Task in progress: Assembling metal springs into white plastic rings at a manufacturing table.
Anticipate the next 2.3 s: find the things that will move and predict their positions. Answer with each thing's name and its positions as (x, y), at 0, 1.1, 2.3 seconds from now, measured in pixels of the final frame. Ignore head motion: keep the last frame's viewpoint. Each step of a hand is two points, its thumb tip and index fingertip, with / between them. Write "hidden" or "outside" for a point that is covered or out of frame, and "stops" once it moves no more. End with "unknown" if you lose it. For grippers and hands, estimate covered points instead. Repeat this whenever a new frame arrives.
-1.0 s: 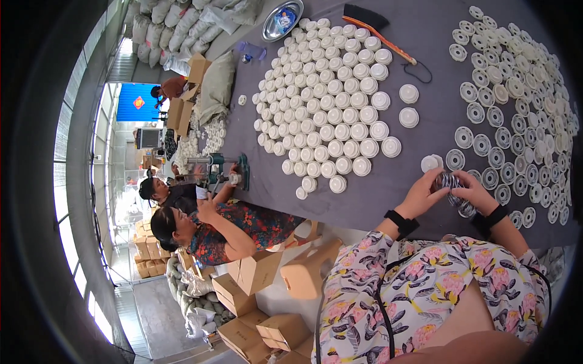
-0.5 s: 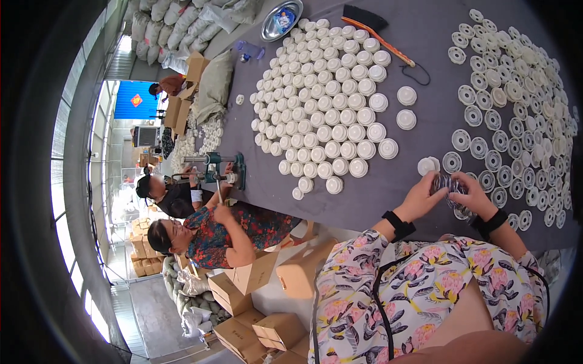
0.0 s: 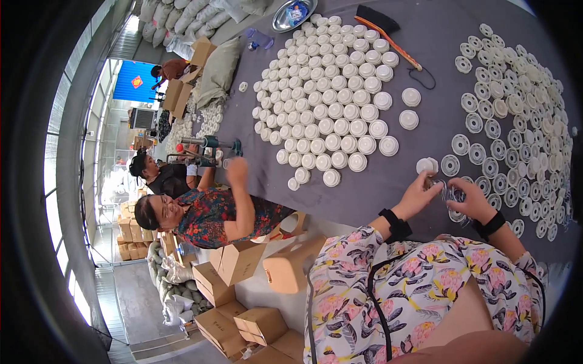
bunch of metal springs: (454, 193) (465, 169) (504, 204)
single metal coil spring: hidden (441, 172) (464, 101)
left hand: (440, 181)/(436, 186) (444, 158)/(448, 182) (467, 104)/(460, 90)
right hand: (451, 204)/(451, 185) (459, 175)/(466, 157) (498, 207)/(505, 199)

